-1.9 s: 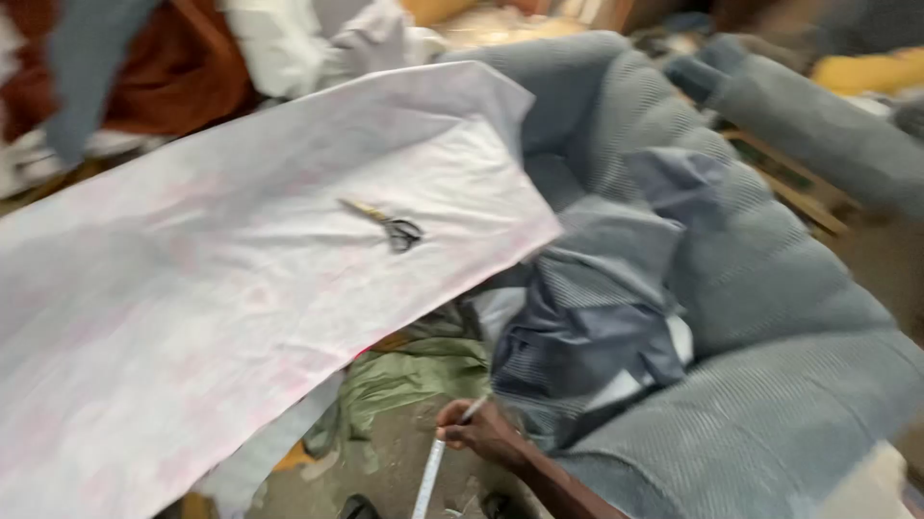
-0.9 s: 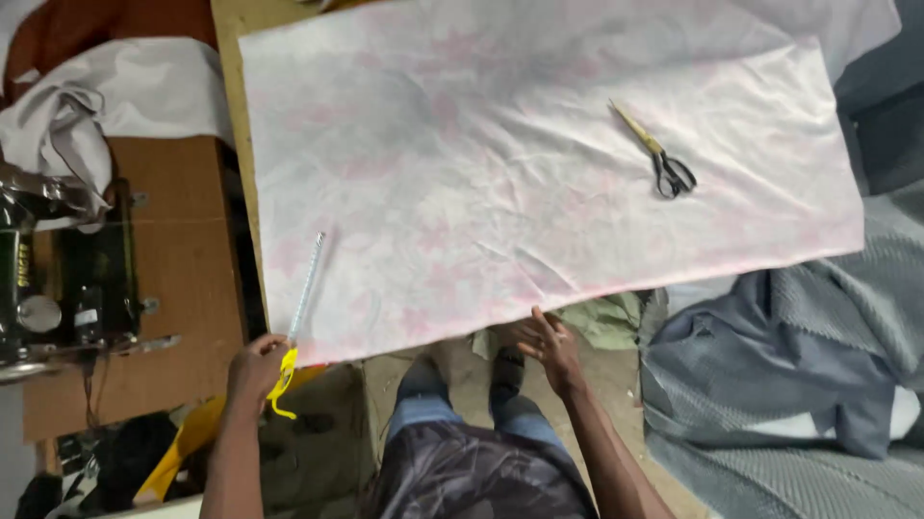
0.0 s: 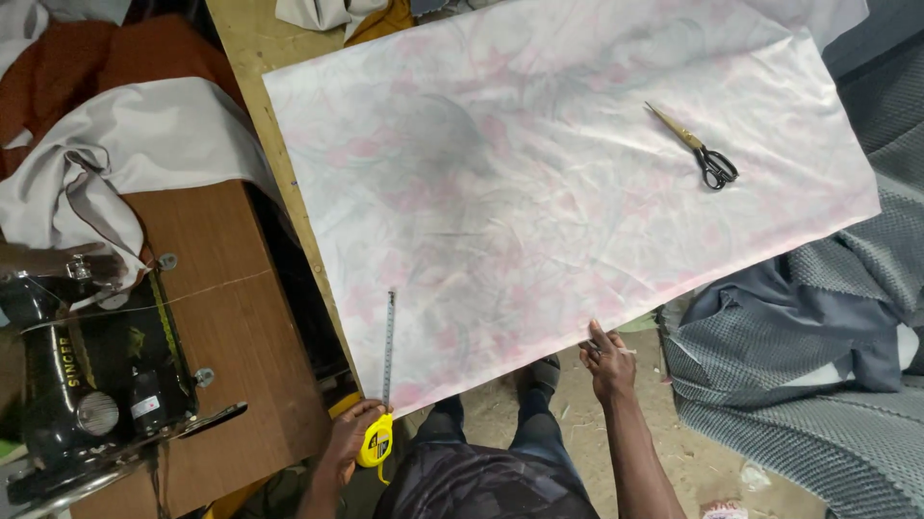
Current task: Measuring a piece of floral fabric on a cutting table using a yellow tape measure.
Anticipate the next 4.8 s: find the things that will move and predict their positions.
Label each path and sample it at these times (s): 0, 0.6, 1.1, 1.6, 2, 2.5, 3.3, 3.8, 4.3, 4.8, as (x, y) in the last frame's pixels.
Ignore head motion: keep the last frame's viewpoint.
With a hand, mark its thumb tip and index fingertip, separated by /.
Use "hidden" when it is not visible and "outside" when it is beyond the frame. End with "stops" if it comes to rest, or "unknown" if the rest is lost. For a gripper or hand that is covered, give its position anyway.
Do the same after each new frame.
yellow tape measure: (377, 440) (345, 385) (399, 357) (345, 375) (322, 368) (332, 369) (344, 361) stops
silver marking pen: (612, 349) (641, 356) (544, 339) (617, 314) (621, 295) (513, 308) (531, 299) (541, 302) (511, 314) (494, 321)
left hand: (385, 405)/(388, 403) (353, 380)/(358, 379) (409, 355)/(412, 354) (363, 374)/(363, 369) (338, 364)/(340, 362) (341, 364)/(343, 364) (355, 360)/(348, 357) stops
right hand: (591, 323)/(603, 335) (621, 327)/(612, 337) (511, 316)/(514, 305) (589, 293)/(592, 290) (607, 281)/(618, 271) (484, 333)/(480, 316) (506, 321)/(497, 300) (515, 322)/(505, 301) (491, 339)/(476, 317) (477, 346)/(459, 320)

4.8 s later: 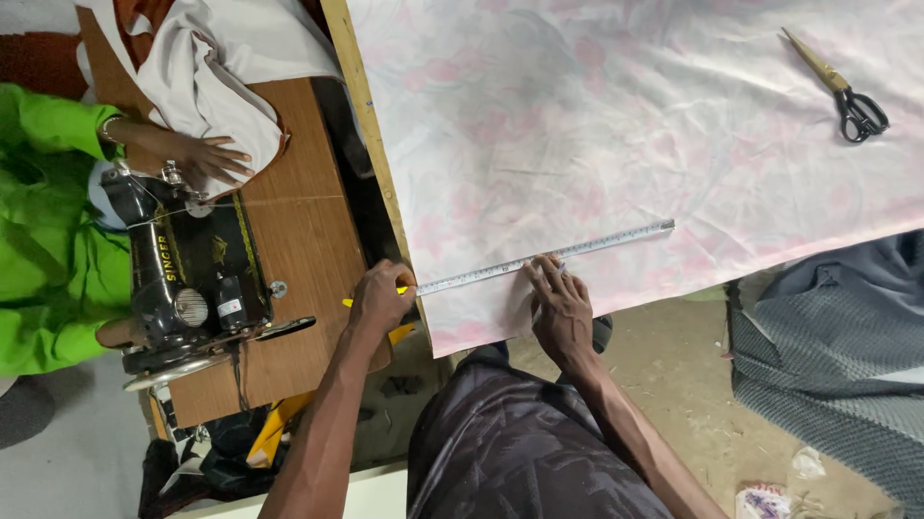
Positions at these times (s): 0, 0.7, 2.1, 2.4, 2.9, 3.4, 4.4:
silver marking pen: (562, 268) (726, 286) (715, 231) (714, 232) (742, 233) (812, 185) (765, 233)
right hand: (540, 292)/(524, 264) (731, 258)/(692, 248) (694, 224)/(686, 227) (692, 225)/(685, 226) (716, 222)/(711, 210) (735, 219)/(804, 181) (712, 257)/(756, 225)

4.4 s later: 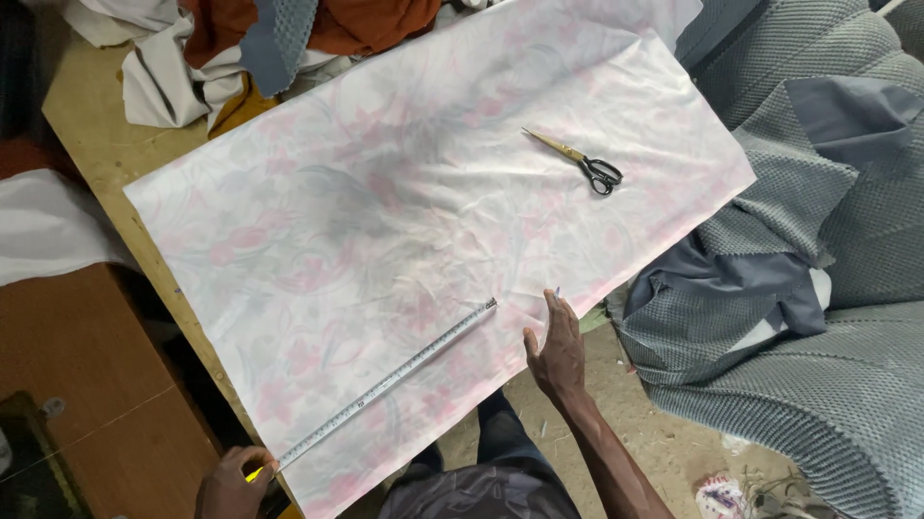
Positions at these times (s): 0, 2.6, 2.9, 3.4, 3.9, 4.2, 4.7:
yellow tape measure: (258, 473) hidden (186, 358) (194, 261) (186, 255) (183, 251) (157, 262)
silver marking pen: (557, 294) (280, 406) (480, 352) (497, 412) (493, 421) (509, 421) (502, 421)
right hand: (529, 327)/(548, 290) (254, 408)/(242, 383) (462, 337)/(463, 325) (479, 388)/(491, 397) (472, 398)/(481, 414) (477, 395)/(485, 399) (480, 399)/(492, 406)

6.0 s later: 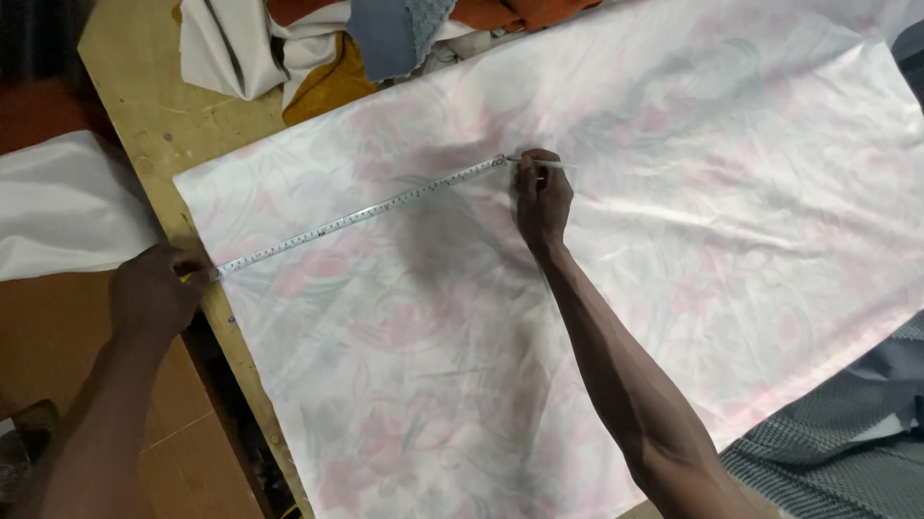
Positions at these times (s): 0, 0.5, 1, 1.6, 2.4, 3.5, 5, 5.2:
yellow tape measure: (195, 275) (194, 281) (199, 276) (245, 387) (251, 393) (245, 397) (596, 386) (598, 390)
silver marking pen: (541, 163) (538, 170) (556, 170) (667, 430) (647, 438) (593, 277) outside outside
left hand: (211, 273)/(205, 267) (208, 275)/(203, 268) (214, 272)/(207, 264) (260, 380)/(266, 377) (261, 389)/(263, 392) (261, 390)/(259, 389) (598, 381)/(604, 393) (599, 384)/(605, 395)
right hand: (526, 157)/(521, 159) (521, 165)/(517, 163) (548, 168)/(541, 169) (652, 411)/(647, 393) (634, 423)/(625, 405) (574, 271)/(566, 267) outside/(855, 500) outside/(889, 479)

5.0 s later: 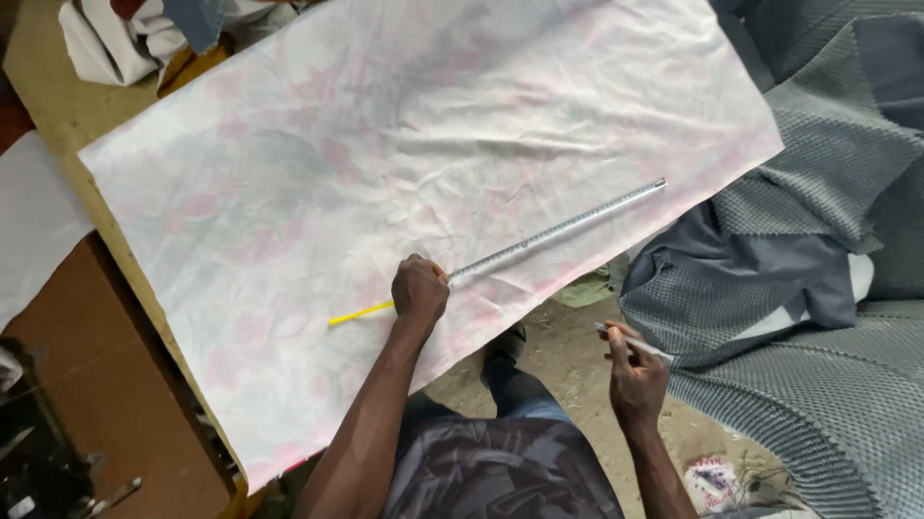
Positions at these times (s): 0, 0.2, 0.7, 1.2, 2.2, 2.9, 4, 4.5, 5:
yellow tape measure: (439, 280) (440, 282) (441, 287) (431, 286) (432, 284) (381, 185) (371, 195) (362, 184) (332, 117)
silver marking pen: (637, 343) (671, 323) (664, 266) (704, 179) (707, 175) (704, 250) (614, 72) (623, 79) (613, 113)
left hand: (441, 277)/(446, 284) (441, 278)/(445, 285) (444, 284)/(440, 287) (442, 285)/(437, 286) (440, 283)/(435, 285) (386, 178)/(382, 184) (379, 194)/(374, 196) (362, 178)/(362, 183) (324, 116)/(335, 118)
right hand: (615, 331)/(604, 327) (647, 312)/(635, 309) (642, 256)/(637, 251) (693, 173)/(686, 169) (688, 175)/(681, 183) (687, 238)/(677, 242) (598, 74)/(593, 78) (601, 76)/(599, 83) (599, 104)/(596, 113)

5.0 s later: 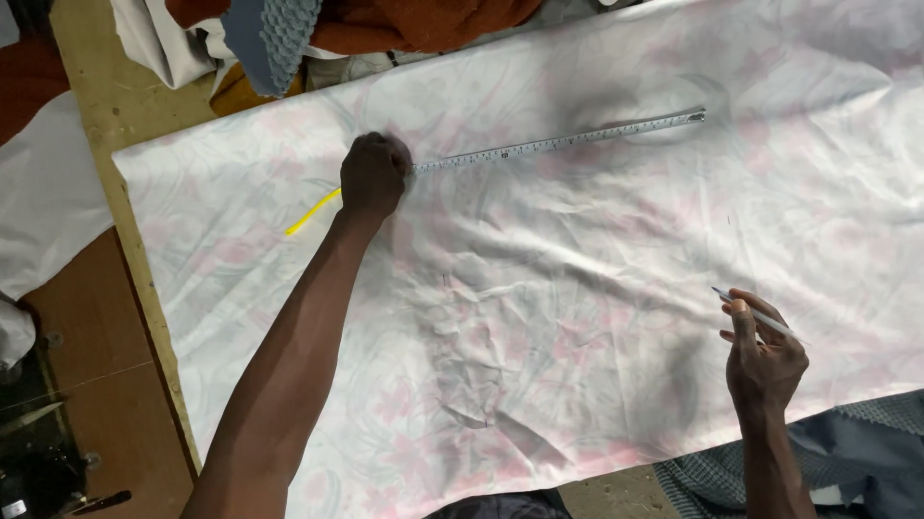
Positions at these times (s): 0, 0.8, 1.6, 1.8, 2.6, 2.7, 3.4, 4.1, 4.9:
yellow tape measure: (403, 170) (404, 173) (400, 174) (402, 174) (400, 171) (397, 173) (389, 175) (363, 106) (364, 57)
silver marking pen: (754, 313) (764, 112) (745, 119) (747, 117) (659, 481) (651, 480) (642, 479) (596, 487) (594, 496)
white and pink floral fabric: (534, 267) (534, 267) (534, 267) (534, 267) (506, 243) (501, 244) (501, 225) (512, 233) (517, 218)
left hand: (393, 167)/(405, 171) (400, 171)/(398, 174) (397, 174)/(399, 177) (396, 174)/(399, 175) (396, 171)/(405, 163) (393, 172)/(402, 162) (379, 172)/(395, 161) (363, 103)/(368, 104) (378, 49)/(367, 42)
right hand: (740, 297)/(729, 295) (748, 104)/(739, 98) (729, 105)/(711, 112) (732, 105)/(716, 110) (664, 452)/(657, 456) (643, 445)/(633, 448) (625, 440)/(615, 448) (605, 447)/(595, 442) (587, 462)/(577, 452)

